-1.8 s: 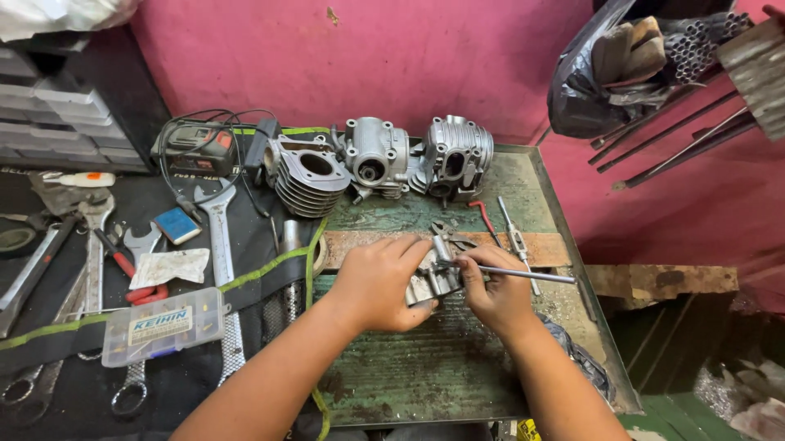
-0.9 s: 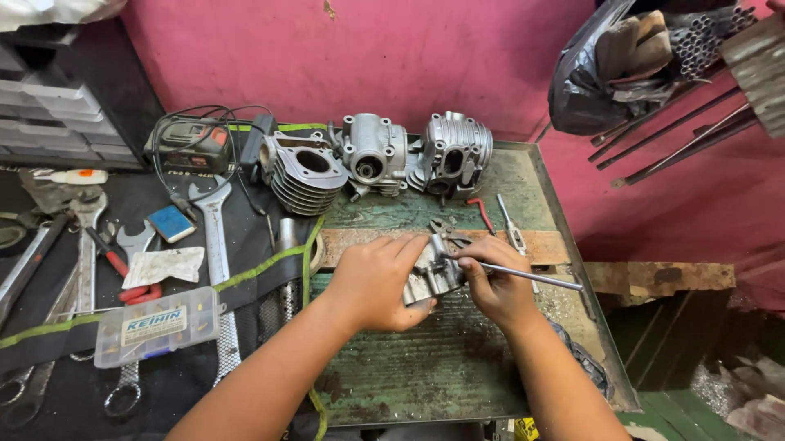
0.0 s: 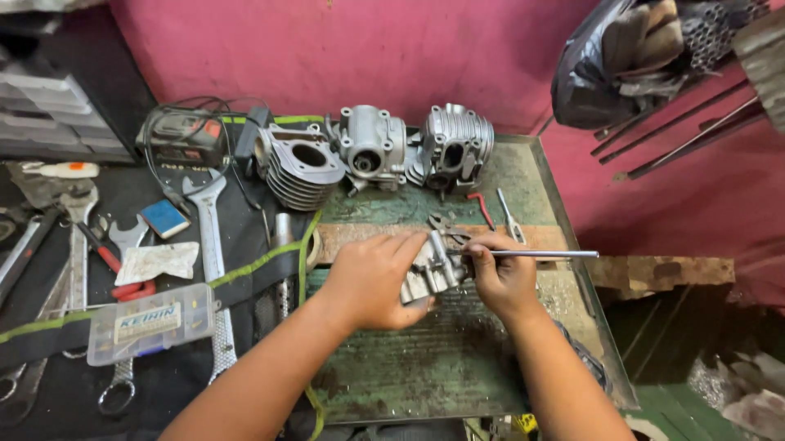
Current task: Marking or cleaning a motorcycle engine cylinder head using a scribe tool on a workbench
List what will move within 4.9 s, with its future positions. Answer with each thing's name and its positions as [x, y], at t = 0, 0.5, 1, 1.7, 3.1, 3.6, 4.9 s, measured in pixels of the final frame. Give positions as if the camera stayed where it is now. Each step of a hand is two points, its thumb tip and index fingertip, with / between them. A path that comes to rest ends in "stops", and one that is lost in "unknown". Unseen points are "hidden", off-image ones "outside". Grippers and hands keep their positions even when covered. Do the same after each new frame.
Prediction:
long metal scribe tool: [524, 254] [517, 267] [507, 279] [496, 233] [498, 250] [480, 270] [487, 306]
right hand: [474, 241]/[465, 249] [470, 258]/[462, 270] [452, 263]/[446, 256] [442, 248]/[438, 255] [536, 235]/[504, 249] [455, 268]/[452, 267] [461, 301]/[454, 293]

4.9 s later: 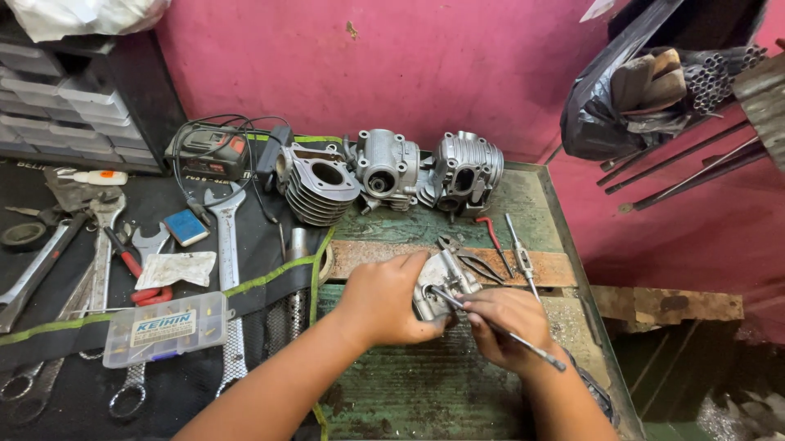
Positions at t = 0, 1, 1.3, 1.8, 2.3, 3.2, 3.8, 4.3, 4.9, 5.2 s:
long metal scribe tool: [497, 326] [498, 302] [510, 286] [500, 293] [498, 332] [508, 325] [508, 335] [520, 319] [501, 313] [513, 306]
left hand: [445, 320]/[426, 253] [451, 326]/[427, 257] [454, 332]/[427, 258] [457, 337]/[428, 256] [435, 361]/[447, 254] [427, 357]/[443, 261] [428, 356]/[451, 271] [449, 344]/[435, 247] [438, 332]/[436, 253] [436, 333]/[435, 253]
right hand: [471, 319]/[464, 311] [466, 293]/[457, 302] [490, 275]/[476, 288] [472, 289]/[462, 290] [467, 324]/[458, 317] [479, 320]/[464, 316] [481, 323]/[464, 320] [494, 314]/[477, 307] [478, 306]/[460, 304] [487, 306]/[471, 305]

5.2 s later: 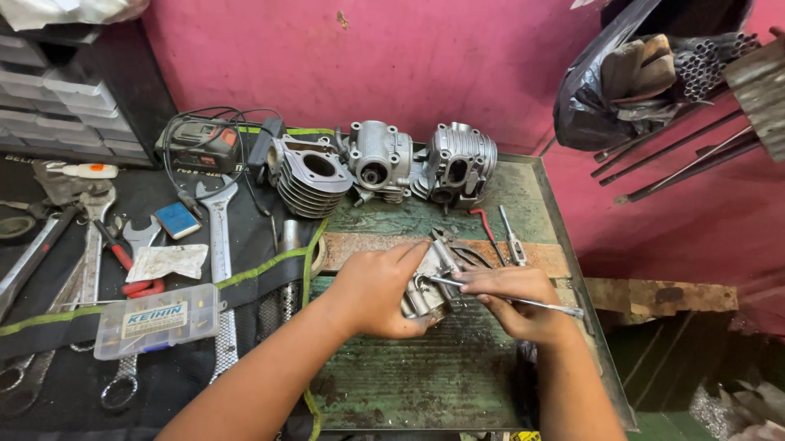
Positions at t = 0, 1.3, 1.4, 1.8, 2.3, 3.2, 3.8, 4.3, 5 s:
long metal scribe tool: [504, 295] [506, 291] [507, 293] [510, 291] [510, 290] [509, 296] [507, 294] [501, 298] [516, 268]
right hand: [478, 295]/[463, 295] [478, 289]/[464, 289] [475, 288]/[461, 289] [481, 286]/[467, 288] [479, 285]/[465, 286] [478, 290]/[464, 293] [477, 290]/[461, 290] [469, 294]/[453, 292] [492, 268]/[481, 273]

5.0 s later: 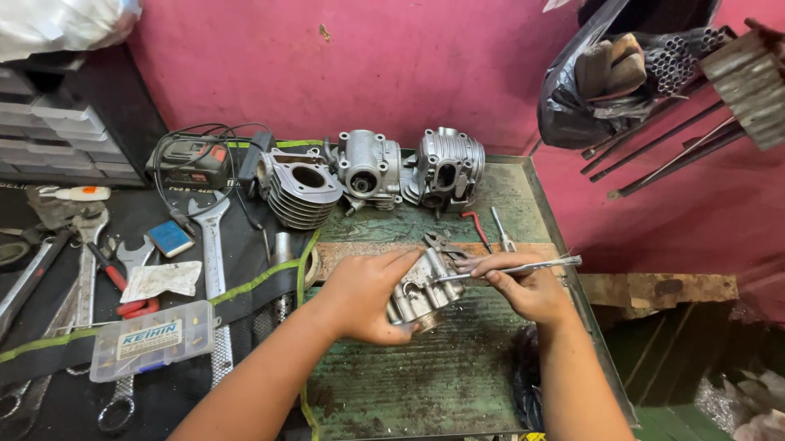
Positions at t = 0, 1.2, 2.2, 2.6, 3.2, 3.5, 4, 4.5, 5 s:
long metal scribe tool: [507, 269] [497, 276] [497, 271] [501, 264] [502, 277] [503, 279] [501, 281] [508, 251] [513, 276]
right hand: [482, 271]/[472, 276] [470, 281]/[459, 284] [469, 275]/[459, 275] [486, 266]/[473, 264] [472, 283]/[463, 285] [467, 287]/[457, 287] [456, 293]/[448, 296] [471, 276]/[471, 250] [461, 287]/[456, 288]

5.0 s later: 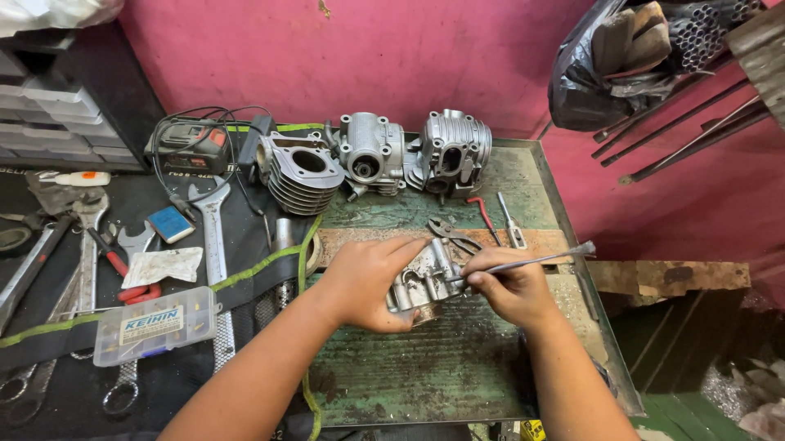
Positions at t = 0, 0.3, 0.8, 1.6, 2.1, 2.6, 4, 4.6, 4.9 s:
long metal scribe tool: [519, 263] [518, 293] [500, 324] [509, 320] [505, 325] [536, 283] [527, 269] [527, 258] [524, 237]
left hand: [415, 320]/[427, 241] [414, 320]/[427, 241] [411, 319]/[426, 242] [413, 319]/[428, 241] [411, 319]/[427, 239] [411, 321]/[427, 241] [410, 321]/[428, 241] [432, 325]/[425, 243] [446, 305]/[419, 240]
right hand: [465, 274]/[460, 276] [457, 285]/[452, 289] [447, 295]/[444, 292] [461, 300]/[471, 306] [456, 288]/[453, 294] [474, 272]/[475, 276] [470, 267]/[470, 264] [469, 259]/[480, 248] [470, 242]/[471, 244]

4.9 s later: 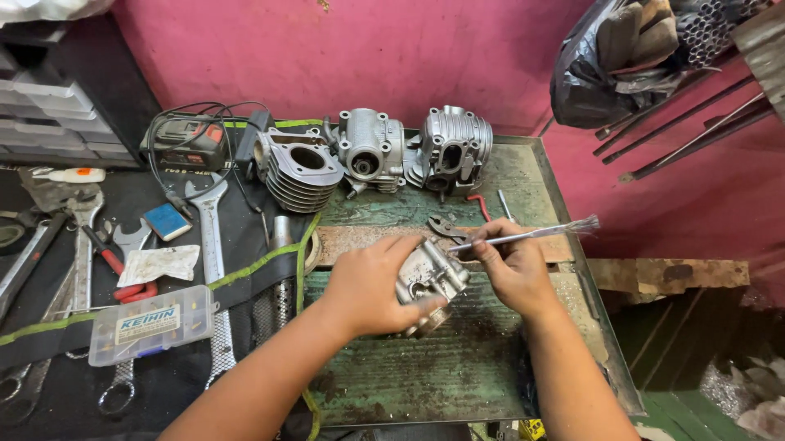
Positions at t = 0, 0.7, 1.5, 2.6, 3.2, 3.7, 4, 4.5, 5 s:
silver finned engine cylinder part: [426, 281] [424, 287] [415, 270] [416, 264] stops
long metal scribe tool: [524, 235] [534, 230] [519, 264] [485, 275] [507, 270] [487, 274] stops
left hand: [445, 304]/[418, 239] [428, 277]/[430, 245] [408, 250]/[397, 267] [411, 248]/[411, 253] [410, 247]/[412, 253] [407, 247]/[410, 254] [407, 246]/[407, 254] [407, 244]/[409, 249] [406, 246]/[408, 248]
right hand: [469, 240]/[470, 242] [491, 239]/[493, 232] [545, 270]/[495, 266] [460, 271]/[450, 266] [466, 268]/[457, 273] [452, 267]/[441, 264] [457, 265]/[452, 268] [459, 265]/[449, 267] [454, 265]/[446, 273]

